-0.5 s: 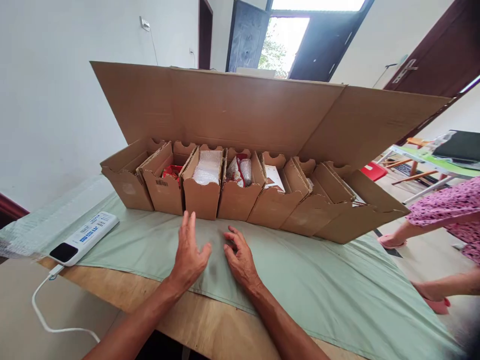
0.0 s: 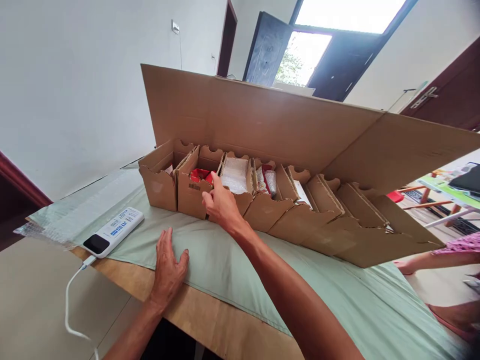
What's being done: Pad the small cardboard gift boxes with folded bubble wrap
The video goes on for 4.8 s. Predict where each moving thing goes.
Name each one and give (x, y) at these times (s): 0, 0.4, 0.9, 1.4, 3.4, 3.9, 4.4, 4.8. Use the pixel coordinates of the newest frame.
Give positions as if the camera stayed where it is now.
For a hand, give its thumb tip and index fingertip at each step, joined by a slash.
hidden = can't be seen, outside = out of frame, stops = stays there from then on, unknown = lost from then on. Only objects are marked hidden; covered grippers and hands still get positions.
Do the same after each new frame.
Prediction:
cardboard box with red packets: (198, 182) (181, 207) (248, 240) (311, 272) hidden hidden (326, 258) (327, 257)
bubble wrap sheet: hidden hidden hidden hidden (95, 199) (102, 199) (116, 251) (195, 250)
left hand: (184, 247)/(173, 226) (149, 238)/(138, 223) unknown
right hand: (206, 195)/(206, 178) (211, 236)/(201, 236) (332, 315)/(327, 274) (314, 314)/(310, 298) unknown

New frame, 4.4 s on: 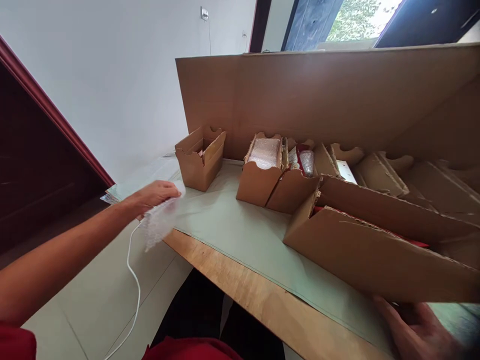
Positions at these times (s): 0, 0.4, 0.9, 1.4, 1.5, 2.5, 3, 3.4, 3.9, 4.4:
cardboard box with red packets: (375, 245) (376, 244) (385, 255) (408, 257) stops
bubble wrap sheet: (163, 213) (222, 218) (230, 222) (230, 222) (230, 222) (227, 225) (244, 253) (239, 262) (232, 249) (229, 257)
left hand: (182, 192)/(175, 197) (261, 234)/(260, 221) (317, 278)/(310, 235) (300, 288)/(314, 265) (263, 264)/(274, 260) (213, 226)/(220, 221) (221, 245)/(231, 241) (231, 229)/(230, 231) (244, 264)/(257, 257) (210, 247)/(217, 228)
right hand: (368, 288)/(379, 291) (378, 296)/(387, 292) (407, 305)/(405, 293) (457, 333)/(462, 323) (424, 338)/(418, 329) (273, 239)/(267, 241) (300, 270)/(294, 272) (333, 283)/(310, 283) (276, 269)/(268, 250) (385, 327)/(378, 305)

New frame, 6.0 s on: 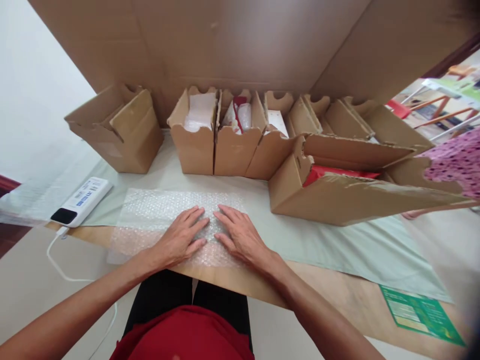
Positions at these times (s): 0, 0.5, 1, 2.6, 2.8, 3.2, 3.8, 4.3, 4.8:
bubble wrap sheet: (179, 226) (171, 226) (189, 227) (231, 268) (226, 274) (218, 222) (215, 221) (212, 229) (210, 232)
left hand: (200, 238)/(208, 222) (158, 254)/(164, 228) (137, 238)/(144, 237) (230, 247)/(239, 241) (216, 271)/(230, 256) (208, 246)/(205, 217) (200, 244)/(207, 225) (202, 243)/(206, 231) (202, 246)/(208, 235)
right hand: (218, 233)/(212, 216) (235, 273)/(228, 249) (261, 243)/(260, 250) unknown

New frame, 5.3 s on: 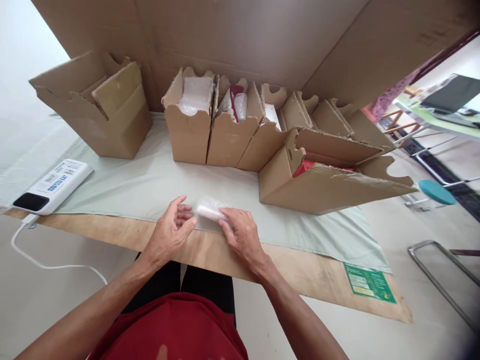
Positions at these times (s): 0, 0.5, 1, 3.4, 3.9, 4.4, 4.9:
cardboard box with red packets: (326, 176) (326, 176) (326, 176) (240, 212) (240, 214) (95, 167) (113, 154)
bubble wrap sheet: (210, 212) (234, 249) (391, 232) (204, 204) (194, 217) (98, 200) (129, 184)
left hand: (196, 216)/(189, 197) (227, 243)/(226, 206) (303, 186)/(318, 157) unknown
right hand: (220, 221)/(214, 214) (239, 258)/(235, 215) (409, 228)/(413, 221) (286, 244)/(285, 238) (263, 235)/(265, 226) (154, 164)/(159, 133) (167, 171)/(164, 153)

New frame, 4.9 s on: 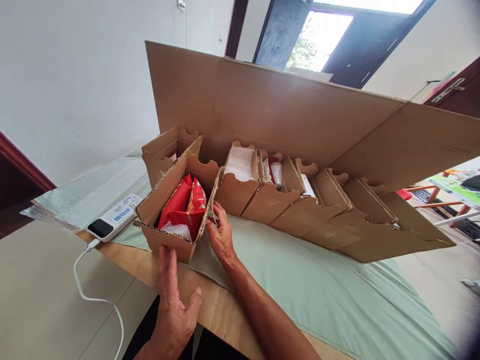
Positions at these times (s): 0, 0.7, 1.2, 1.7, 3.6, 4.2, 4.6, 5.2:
cardboard box with red packets: (180, 208) (204, 173) stops
cardboard box with red and white packets: (169, 153) (169, 153) (169, 153) (172, 163) (224, 263) (261, 258) (266, 258) (274, 248)
left hand: (193, 282)/(171, 250) (213, 219)/(202, 193) (152, 163)/(134, 147) (159, 151)/(156, 152) (225, 222)/(219, 214) (232, 224)/(232, 216) (222, 247)/(228, 233) (232, 235)/(241, 230)
right hand: (207, 222)/(207, 205) (206, 227)/(209, 212) (208, 228)/(209, 211) (208, 228)/(208, 213) (279, 321)/(271, 286) (313, 331)/(316, 299) (305, 316)/(307, 300) (304, 299)/(304, 294)

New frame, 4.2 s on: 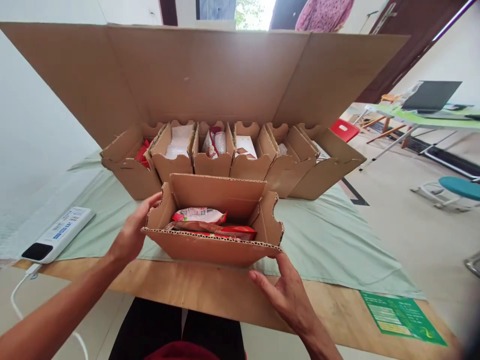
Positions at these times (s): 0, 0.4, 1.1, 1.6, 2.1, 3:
cardboard box with red and white packets: (214, 223) (218, 221) (227, 209) (230, 211) (234, 211) (239, 212)
left hand: (150, 198)/(164, 193) (152, 224)/(170, 210) (166, 210)/(186, 204) (173, 220)/(186, 215) (173, 221)/(185, 214) (182, 220)/(190, 210)
right hand: (252, 266)/(258, 240) (244, 257)/(249, 244) (250, 243)/(254, 240) (249, 246)/(253, 241) (249, 245)/(253, 238) (257, 242)/(258, 237)

